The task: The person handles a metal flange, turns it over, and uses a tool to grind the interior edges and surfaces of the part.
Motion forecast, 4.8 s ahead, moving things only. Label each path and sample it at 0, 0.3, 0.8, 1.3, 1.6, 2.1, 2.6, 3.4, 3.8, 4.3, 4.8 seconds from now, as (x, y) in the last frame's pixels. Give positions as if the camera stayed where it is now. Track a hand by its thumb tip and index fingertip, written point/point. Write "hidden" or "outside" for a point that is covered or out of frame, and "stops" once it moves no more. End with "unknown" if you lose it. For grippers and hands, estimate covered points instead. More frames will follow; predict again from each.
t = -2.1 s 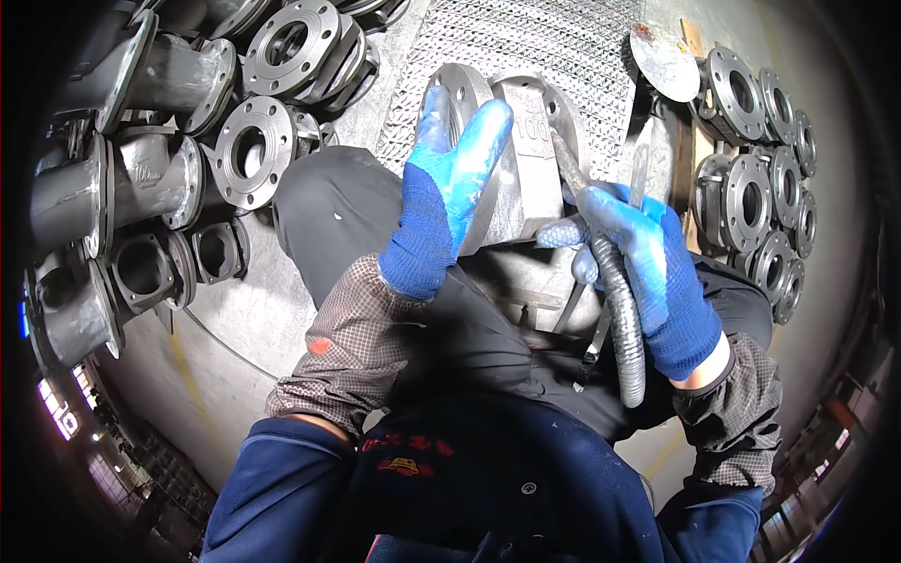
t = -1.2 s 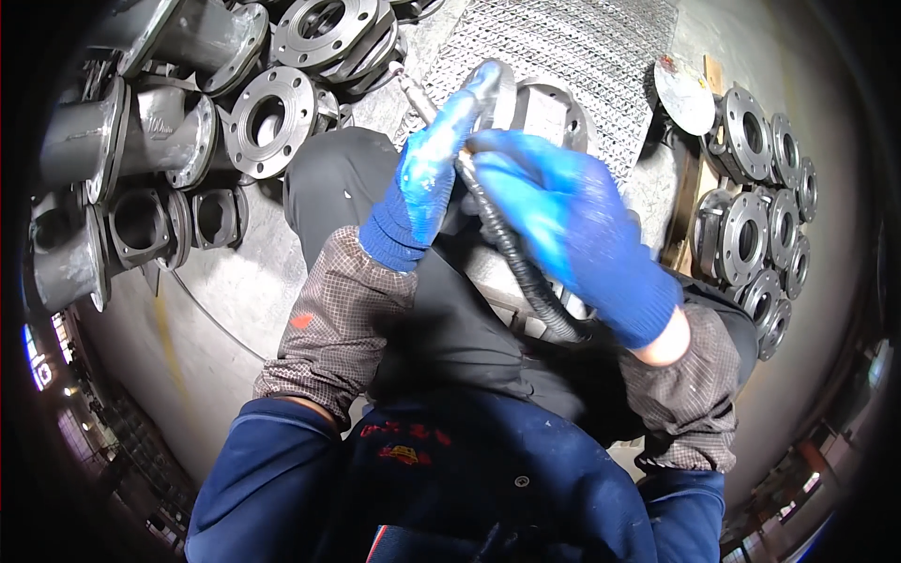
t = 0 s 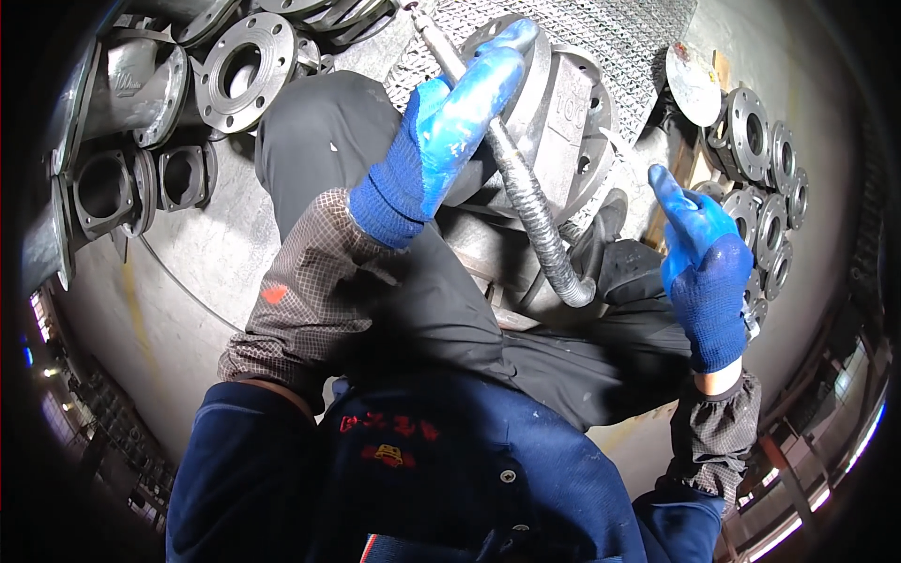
grey cast flanged valve body: (549, 124) (552, 125) (562, 128) (557, 131) (560, 132) (567, 135) (566, 136) (561, 137) (567, 137) (561, 134) (560, 135)
pencil die grinder with ribbed hose: (504, 152) (514, 156) (529, 160) (495, 148) (500, 149) (507, 151) (507, 152) (506, 150) (508, 149) (501, 149) (501, 145)
flat steel scraper blade: (683, 218) (725, 242) (758, 189) (738, 137) (739, 133) (744, 134) (744, 138) (749, 173) (741, 138) (749, 191) (623, 219)
left hand: (504, 94)/(531, 45) (522, 99)/(540, 51) (537, 114)/(560, 66) (507, 116)/(535, 51) (510, 116)/(536, 52) (520, 112)/(548, 53) (513, 121)/(544, 56) (520, 111)/(545, 56) (529, 99)/(551, 54) (516, 102)/(540, 55) (505, 95)/(536, 43)
right hand: (681, 227)/(661, 176) (717, 231)/(693, 177) (745, 187)/(700, 151) (705, 119)/(670, 99) (693, 122)/(654, 100) (694, 130)/(653, 109) (683, 117)/(655, 83) (719, 170)/(681, 147) (685, 136)/(664, 120) (722, 161)/(685, 143) (634, 113)/(623, 111)

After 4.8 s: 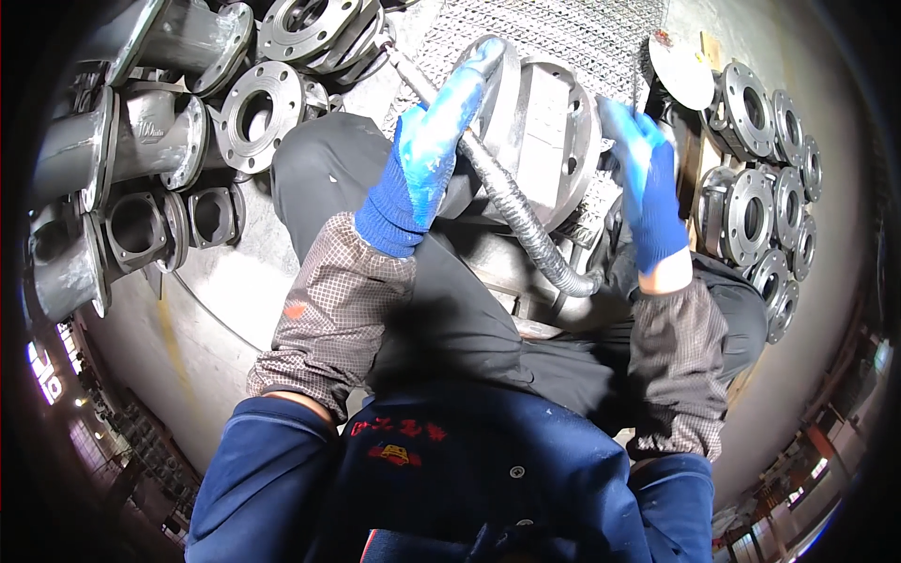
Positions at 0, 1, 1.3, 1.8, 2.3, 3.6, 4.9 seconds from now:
grey cast flanged valve body: (532, 138) (537, 152) (543, 137) (506, 106) (481, 87) (475, 134) (519, 107)
pencil die grinder with ribbed hose: (479, 158) (671, 176) (579, 220) (562, 157) (549, 126) (557, 147) (588, 141)
flat steel scraper blade: (619, 211) (700, 165) (652, 144) (591, 124) (571, 108) (568, 102) (613, 96)
left hand: (475, 111)/(491, 58) (528, 131)/(504, 52) (546, 89)/(512, 45) (467, 15)/(486, 24) (426, 17)/(440, 8) (408, 37)/(427, 41) (489, 43)/(476, 15)
right hand: (608, 104)/(603, 105) (657, 126)/(643, 92) (594, 149)/(581, 144) (568, 95)/(547, 98) (550, 74)/(533, 86) (553, 108)/(538, 71) (596, 92)/(582, 58)

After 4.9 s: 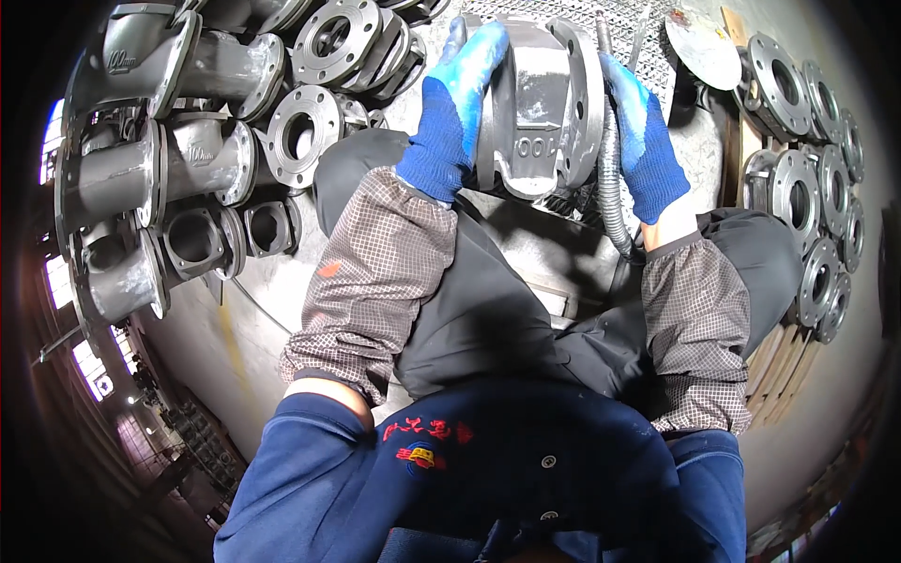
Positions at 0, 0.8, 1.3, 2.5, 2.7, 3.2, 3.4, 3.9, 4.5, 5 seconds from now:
grey cast flanged valve body: (535, 107) (544, 90) hidden (553, 96) (544, 91) (550, 86) stops
pencil die grinder with ribbed hose: (610, 134) (610, 137) (636, 151) (588, 234) (585, 226) (617, 265) (662, 265) (654, 255) (653, 250) (595, 232)
flat steel scraper blade: (628, 84) (631, 89) (669, 104) (629, 209) (627, 205) (655, 260) (698, 262) (690, 262) (687, 257) (636, 235)
left hand: (492, 49)/(480, 23) (504, 26)/outside unknown
right hand: (609, 82)/(592, 50) (609, 101)/(604, 78) (645, 81)/(628, 81) (595, 196)/(559, 193) (596, 186)/(559, 186) (626, 231)/(590, 221) (679, 230)/(638, 210) (673, 232)/(629, 215) (677, 226)/(627, 209) (611, 205)/(564, 190)

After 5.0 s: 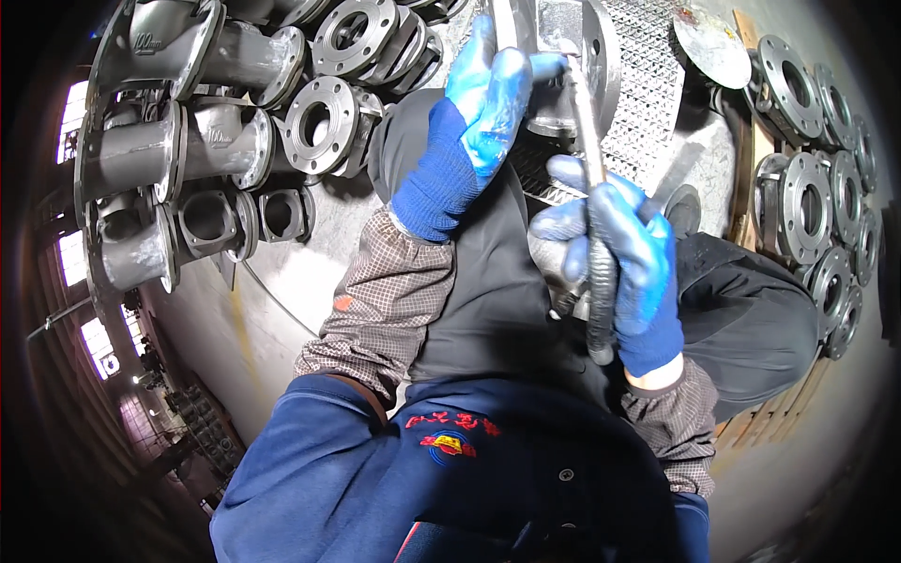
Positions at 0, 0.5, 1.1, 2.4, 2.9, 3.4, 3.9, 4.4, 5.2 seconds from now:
pencil die grinder with ribbed hose: (598, 211) (527, 170) (694, 122) (607, 163) stops
flat steel scraper blade: (641, 218) (555, 175) (683, 145) (620, 162) (620, 145) (623, 150) (621, 136) (615, 134) (625, 127)
left hand: (529, 61)/(561, 53) (509, 76)/(547, 93) (523, 13)/(494, 4) (540, 4)/outside (542, 0)/outside (540, 2)/outside (538, 4)/outside (540, 2)/outside outside
right hand: (615, 185)/(571, 172) (511, 159)/(497, 188) (669, 100)/(674, 117) (615, 172)/(620, 137) (616, 161)/(625, 128) (614, 163)/(627, 128) (615, 171)/(621, 131) (620, 173)/(618, 132) (633, 169)/(629, 109)

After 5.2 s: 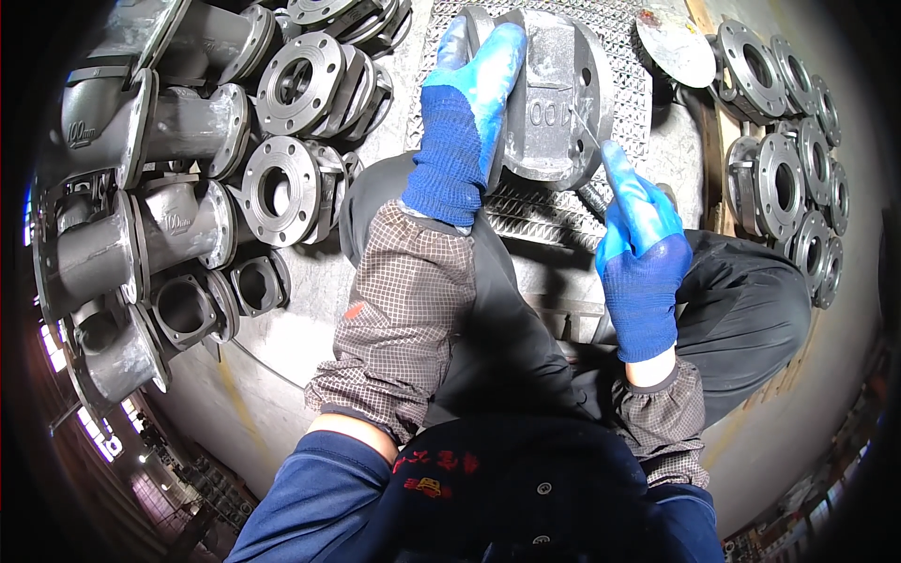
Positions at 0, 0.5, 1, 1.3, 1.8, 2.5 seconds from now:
flat steel scraper blade: (614, 169) (629, 114) (720, 148) (730, 146) (721, 116) (719, 108)
left hand: (517, 36)/(497, 25) (515, 39)/(469, 17) (518, 37)/(501, 30) (516, 43)/(494, 22) (499, 54)/(466, 23) (535, 92)/(493, 12)
right hand: (625, 210)/(619, 152) (597, 110)/(650, 67) (725, 154)/(717, 127) (726, 156)/(720, 127) (722, 121)/(718, 102) (720, 115)/(712, 92)

